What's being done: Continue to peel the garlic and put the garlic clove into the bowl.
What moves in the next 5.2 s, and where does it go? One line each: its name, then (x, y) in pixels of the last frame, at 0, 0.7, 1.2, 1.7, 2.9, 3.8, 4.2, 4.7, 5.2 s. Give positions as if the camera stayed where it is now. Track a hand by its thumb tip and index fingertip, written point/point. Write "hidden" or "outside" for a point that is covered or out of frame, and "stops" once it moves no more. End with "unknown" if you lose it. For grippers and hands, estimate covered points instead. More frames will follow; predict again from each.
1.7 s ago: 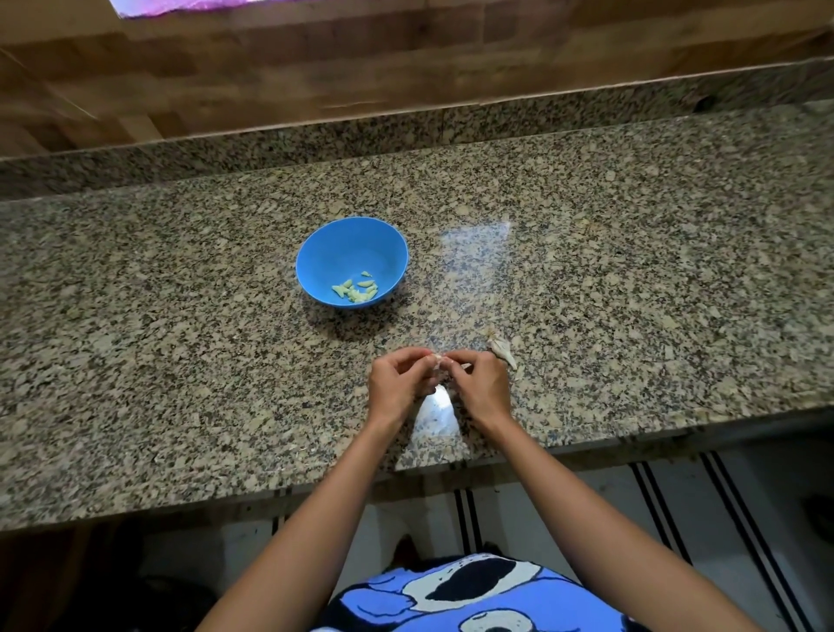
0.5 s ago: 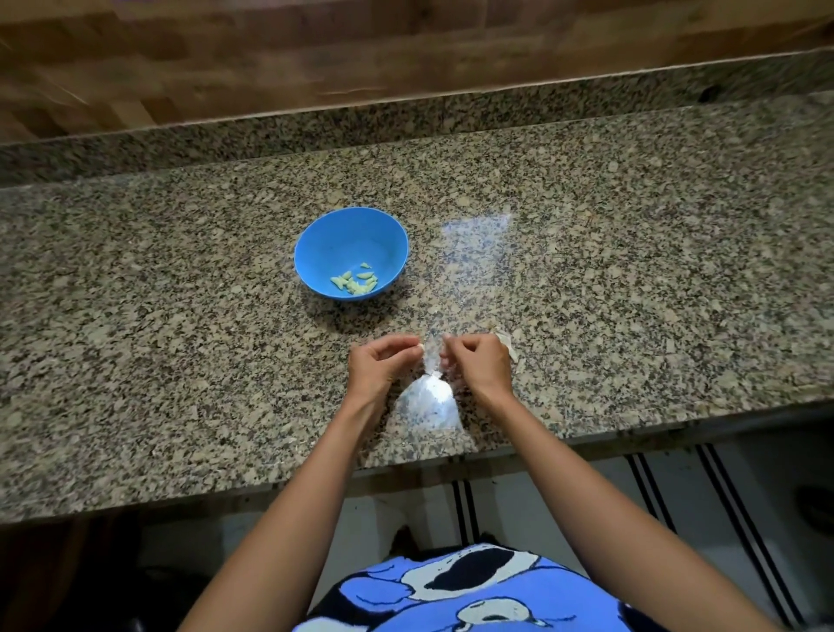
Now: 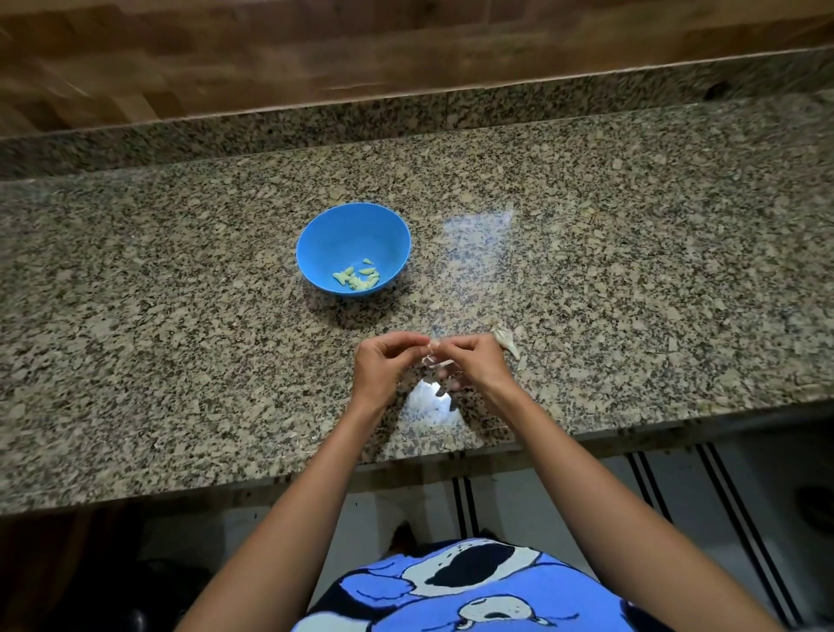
small garlic clove: (431, 345) (427, 346) (429, 347) (433, 349) (432, 344) (429, 346) (426, 350) (433, 344) (345, 350)
bits of papery garlic skin: hidden hidden hidden hidden hidden hidden (440, 349) (441, 342) (466, 360)
left hand: (429, 351)/(429, 339) (425, 349)/(422, 331) (428, 351)/(423, 334) (429, 354)/(426, 335) (431, 346)/(431, 341) (430, 349)/(430, 342) (425, 351)/(427, 339) (433, 350)/(431, 333) (341, 353)/(345, 337)
right hand: (432, 346)/(427, 351) (428, 347)/(427, 344) (431, 351)/(426, 350) (436, 353)/(429, 358) (431, 339)/(432, 345) (427, 348)/(425, 347) (436, 353)/(440, 347) (438, 344)/(432, 347) (469, 343)/(463, 361)

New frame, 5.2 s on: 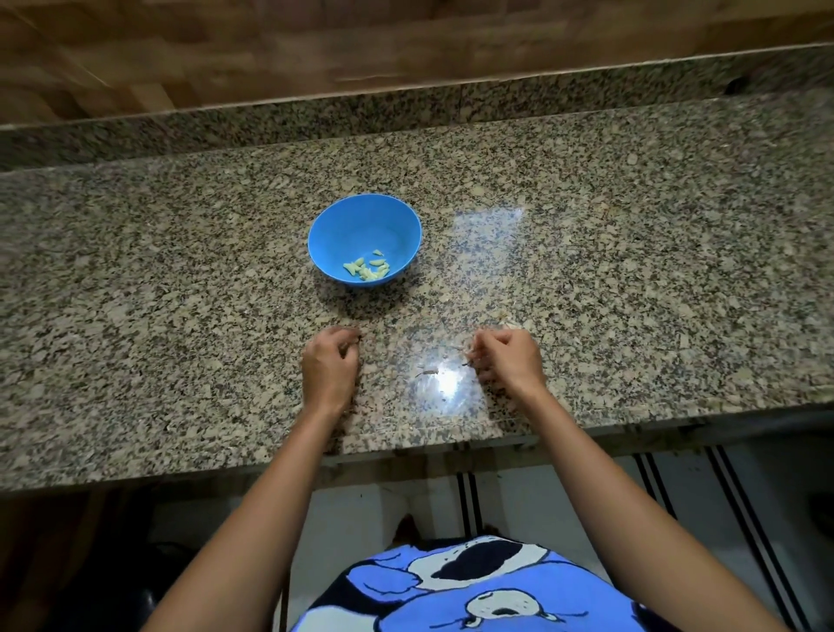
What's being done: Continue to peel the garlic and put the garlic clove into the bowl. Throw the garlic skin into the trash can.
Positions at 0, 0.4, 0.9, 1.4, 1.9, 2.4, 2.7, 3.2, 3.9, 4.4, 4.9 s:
bits of papery garlic skin: (474, 352) (498, 356) (481, 364) (510, 348) (579, 366) (570, 377) (599, 391) (563, 382) (135, 495) outside outside
left hand: (351, 342)/(354, 326) (483, 352)/(463, 312) (439, 393)/(450, 379) (505, 326)/(501, 293) (520, 372)/(526, 342) (439, 399)/(457, 387) (538, 376)/(543, 372) (450, 424)/(468, 419) (76, 549)/(47, 553) outside outside
right hand: (478, 335)/(472, 353) (504, 351)/(498, 346) (494, 356)/(483, 354) (511, 342)/(505, 343) (579, 359)/(572, 356) (568, 372)/(561, 367) (596, 389)/(592, 382) (560, 376)/(552, 372) (136, 508)/(114, 515) outside outside

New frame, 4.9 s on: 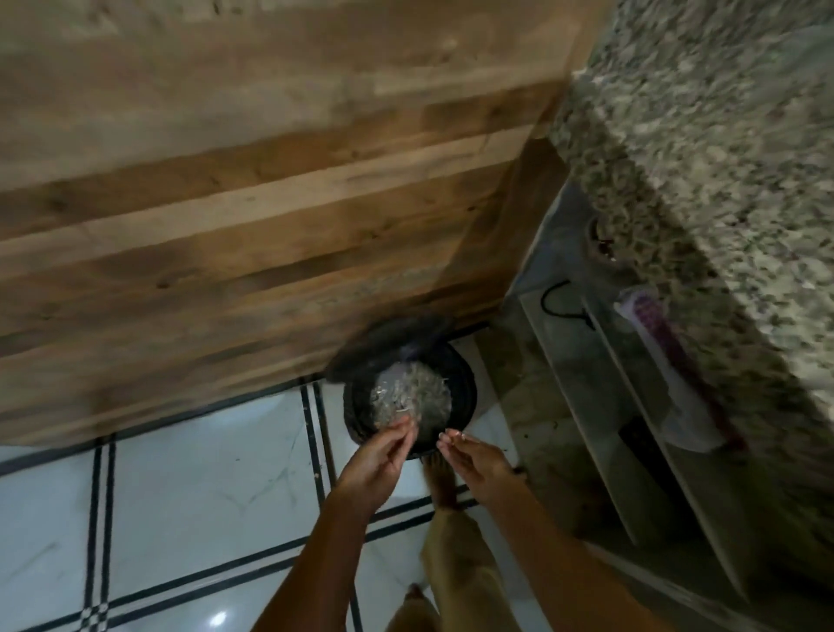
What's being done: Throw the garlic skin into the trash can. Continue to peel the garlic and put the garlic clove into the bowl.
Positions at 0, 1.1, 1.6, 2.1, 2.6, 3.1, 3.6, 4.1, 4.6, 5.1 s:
left hand: (403, 434)/(412, 421) (461, 394)/(471, 379) unknown
right hand: (457, 446)/(447, 445) (502, 391)/(495, 411) unknown

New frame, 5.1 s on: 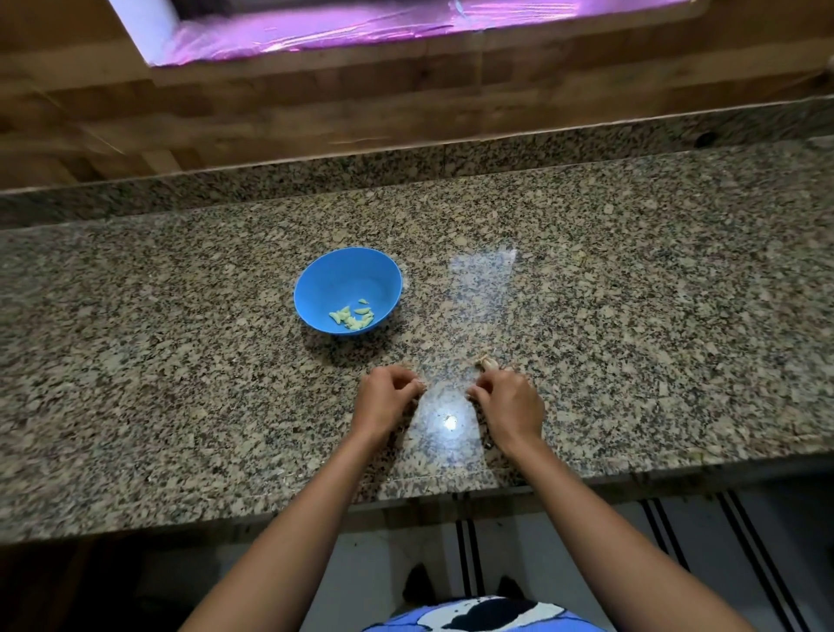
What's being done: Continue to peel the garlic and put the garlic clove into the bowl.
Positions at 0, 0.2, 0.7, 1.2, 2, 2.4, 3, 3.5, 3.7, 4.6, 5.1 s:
slender garlic clove: (422, 387) (419, 389) (433, 377) (429, 387) (424, 375) (407, 364) (434, 389) (435, 390) (431, 391) (424, 381) (428, 379)
left hand: (421, 382)/(420, 382) (419, 387)/(418, 388) (429, 376)/(434, 367) (427, 385)/(429, 399) (421, 376)/(425, 386) (409, 365)/(414, 361) (431, 388)/(432, 376) (430, 394)/(431, 382) (431, 388)/(432, 381) (421, 381)/(418, 373) (422, 383)/(423, 368)
right hand: (473, 381)/(478, 381) (486, 378)/(485, 358) (438, 378)/(430, 379) (435, 377)/(433, 379) (434, 374)/(431, 389) (440, 385)/(436, 393) (430, 393)/(429, 396) (438, 384)/(432, 391) (435, 385)/(437, 396) (427, 384)/(423, 382) (428, 382)/(424, 383)

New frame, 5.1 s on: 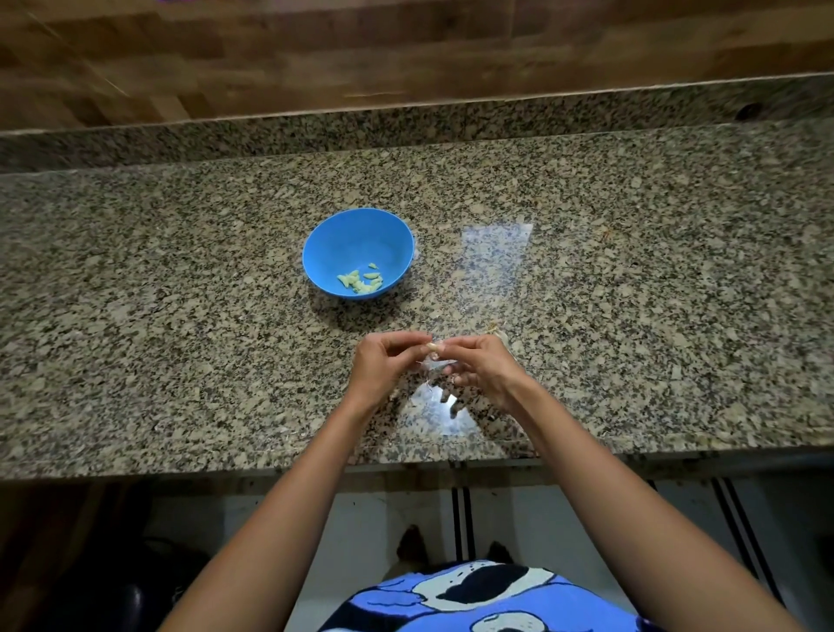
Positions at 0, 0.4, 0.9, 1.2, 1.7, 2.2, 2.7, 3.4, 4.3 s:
slender garlic clove: (435, 348) (433, 352) (431, 347) (429, 349) (430, 345) (435, 344) (418, 336) (435, 348) (359, 349)
bunch of white garlic skins: hidden hidden hidden hidden hidden hidden (465, 335) hidden (469, 351)
left hand: (429, 351)/(431, 336) (434, 356)/(435, 346) (424, 355)/(426, 342) (429, 357)/(428, 344) (427, 351)/(426, 344) (432, 351)/(433, 343) (413, 343)/(414, 334) (432, 355)/(433, 345) (363, 350)/(364, 334)
right hand: (436, 351)/(431, 352) (426, 351)/(428, 354) (446, 344)/(439, 357) (434, 350)/(431, 350) (426, 347)/(423, 341) (436, 348)/(431, 341) (466, 336)/(461, 336) (441, 346)/(433, 346) (473, 356)/(470, 358)

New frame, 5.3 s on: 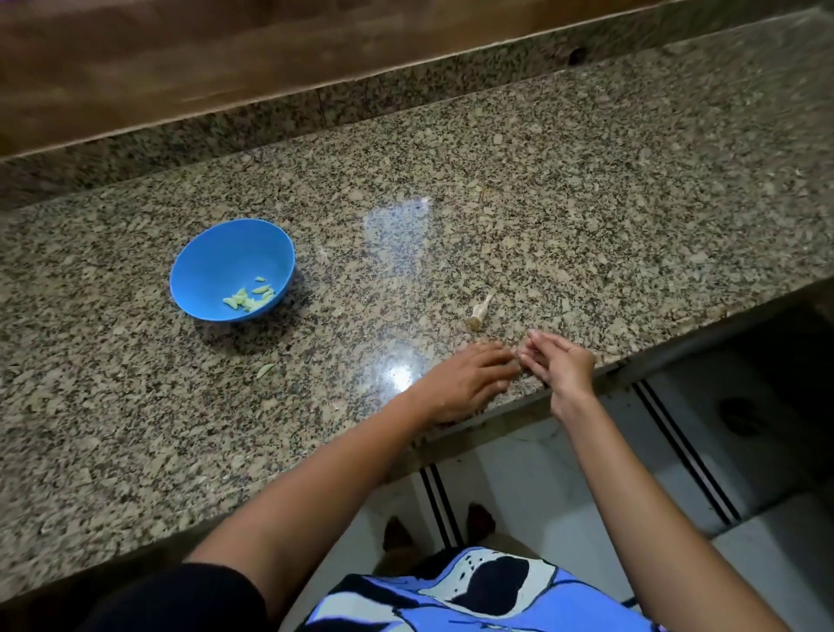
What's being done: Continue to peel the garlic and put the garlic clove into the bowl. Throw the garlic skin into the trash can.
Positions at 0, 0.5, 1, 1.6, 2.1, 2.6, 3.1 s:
bunch of white garlic skins: (529, 345) (462, 348) (459, 366) (378, 390) (340, 390) (345, 385) (395, 364)
left hand: (508, 379)/(519, 357) (355, 411)/(368, 370) (420, 411)/(449, 391) (303, 398)/(313, 398) (324, 385)/(338, 356) (312, 371)/(324, 350) (334, 419)/(338, 398)
right hand: (531, 337)/(529, 332) (460, 338)/(457, 335) (456, 357)/(455, 355) (375, 382)/(372, 378) (333, 370)/(323, 369) (329, 370)/(319, 365) (380, 349)/(373, 345)

